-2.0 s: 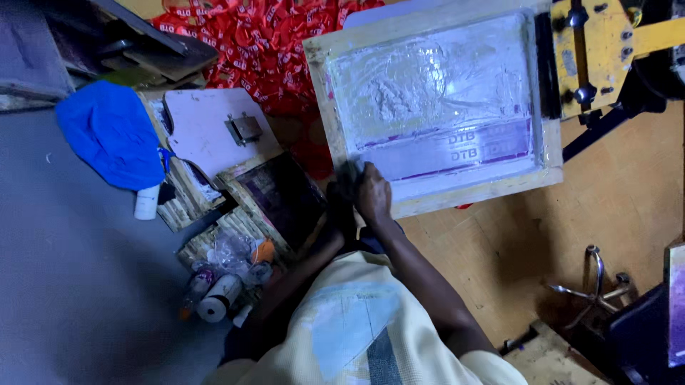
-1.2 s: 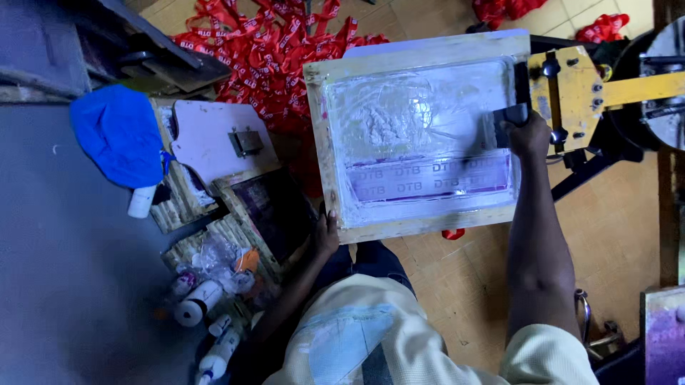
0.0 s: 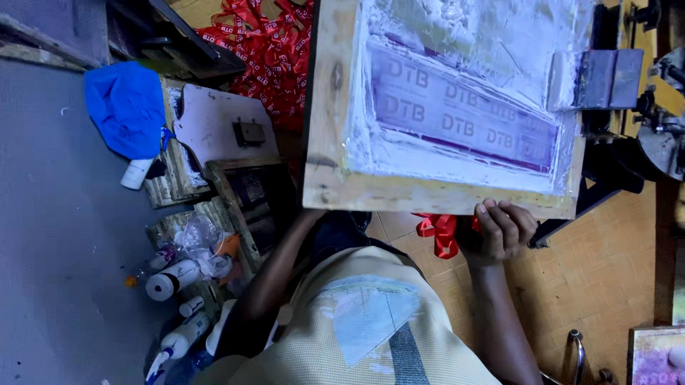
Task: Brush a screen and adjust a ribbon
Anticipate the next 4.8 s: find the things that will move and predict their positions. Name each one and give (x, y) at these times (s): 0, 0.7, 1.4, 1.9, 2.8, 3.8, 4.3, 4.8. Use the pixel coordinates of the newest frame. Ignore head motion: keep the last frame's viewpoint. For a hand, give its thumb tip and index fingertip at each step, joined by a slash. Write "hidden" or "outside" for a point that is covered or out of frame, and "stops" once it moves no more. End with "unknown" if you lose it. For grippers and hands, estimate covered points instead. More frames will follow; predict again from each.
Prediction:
wooden screen printing frame: (455, 80) (449, 72) (505, 91) stops
red satin printed ribbon: hidden (419, 192) (430, 191) (434, 189) (435, 190) (420, 208) (410, 202) (380, 195)
left hand: (330, 185)/(333, 183) (332, 197)/(346, 200) (340, 199)/(341, 197) (342, 196)/(339, 196) (345, 192)/(341, 196) (257, 209)/(260, 207) (235, 203)/(235, 205) (220, 206)/(216, 199)
right hand: (471, 207)/(475, 205) (517, 191)/(517, 193) (530, 188)/(514, 190) (541, 186)/(543, 189) (523, 198)/(526, 202) (548, 214)/(552, 216) (558, 207)/(562, 205) (524, 196)/(531, 202)

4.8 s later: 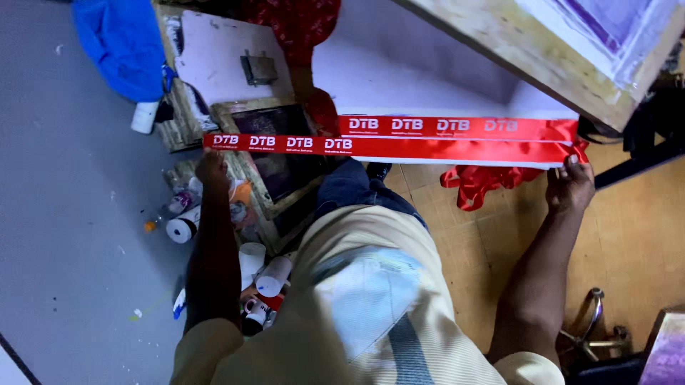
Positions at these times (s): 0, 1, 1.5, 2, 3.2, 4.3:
red satin printed ribbon: (391, 149) (379, 145) (379, 142) (381, 143) (446, 147) (436, 147)
red satin printed ribbon: (455, 127) (455, 127) (455, 127) (455, 127) (455, 127) (436, 123)
left hand: (219, 153)/(215, 146) (202, 147)/(201, 143) (204, 142)/(209, 140) (206, 137)/(210, 137) (382, 163)/(384, 144) (334, 125)/(346, 129)
right hand: (568, 156)/(575, 165) (567, 150)/(573, 166) (570, 148)/(577, 164) (572, 146)/(577, 163) (407, 165)/(416, 146) (581, 97)/(542, 117)

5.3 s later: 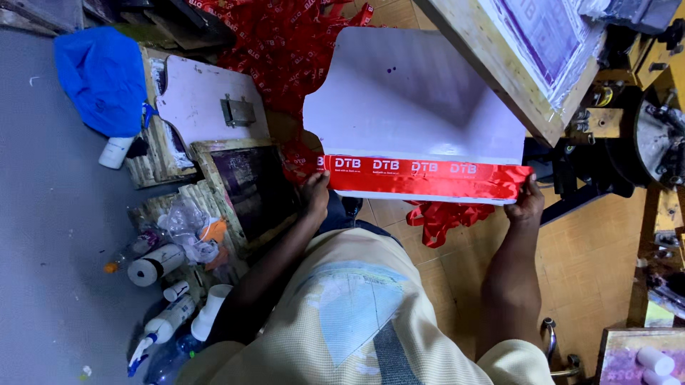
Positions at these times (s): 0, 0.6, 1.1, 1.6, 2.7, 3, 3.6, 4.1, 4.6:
red satin printed ribbon: (423, 185) (423, 185) (423, 185) (423, 185) (423, 185) (423, 185) (423, 185) (407, 188) (415, 186)
red satin printed ribbon: (423, 168) (448, 160) (393, 168) (368, 170) (362, 170) (363, 170) (364, 169) (403, 171) (417, 169)
left hand: (330, 168)/(329, 170) (307, 151)/(304, 154) (231, 158)/(228, 156) (198, 177)/(199, 172) (180, 156)/(187, 158) (184, 160)/(186, 161) (191, 152)/(199, 157) (324, 167)/(320, 158) (301, 174)/(293, 159)
right hand: (531, 171)/(522, 172) (591, 192)/(587, 191) (553, 183)/(549, 185) (521, 178)/(528, 189) (512, 177)/(521, 183) (513, 177)/(523, 184) (509, 176)/(523, 183) (412, 173)/(425, 173) (478, 176)/(489, 172)

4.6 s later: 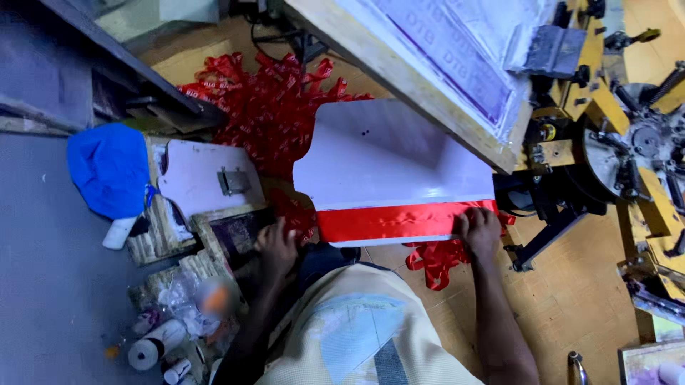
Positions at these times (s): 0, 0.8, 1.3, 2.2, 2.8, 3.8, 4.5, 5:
wooden screen printing frame: (444, 53) (420, 45) (409, 122) (385, 184) (388, 181) (399, 174) stops
small dark squeegee: (548, 51) (548, 51) (548, 51) (473, 168) (461, 194) (294, 175) (295, 232) (343, 237)
left hand: (295, 232)/(286, 219) (331, 247)/(328, 258) (234, 208)/(259, 189) (295, 237)/(290, 237) (295, 233)/(300, 245) (302, 233)/(303, 244) (297, 226)/(302, 233) (297, 226)/(301, 237)
right hand: (458, 213)/(467, 208) (472, 152)/(475, 149) (483, 247)/(495, 231) (474, 167)/(491, 161) (473, 196)/(479, 190) (314, 182)/(310, 176) (311, 236)/(316, 237) (365, 248)/(366, 244)

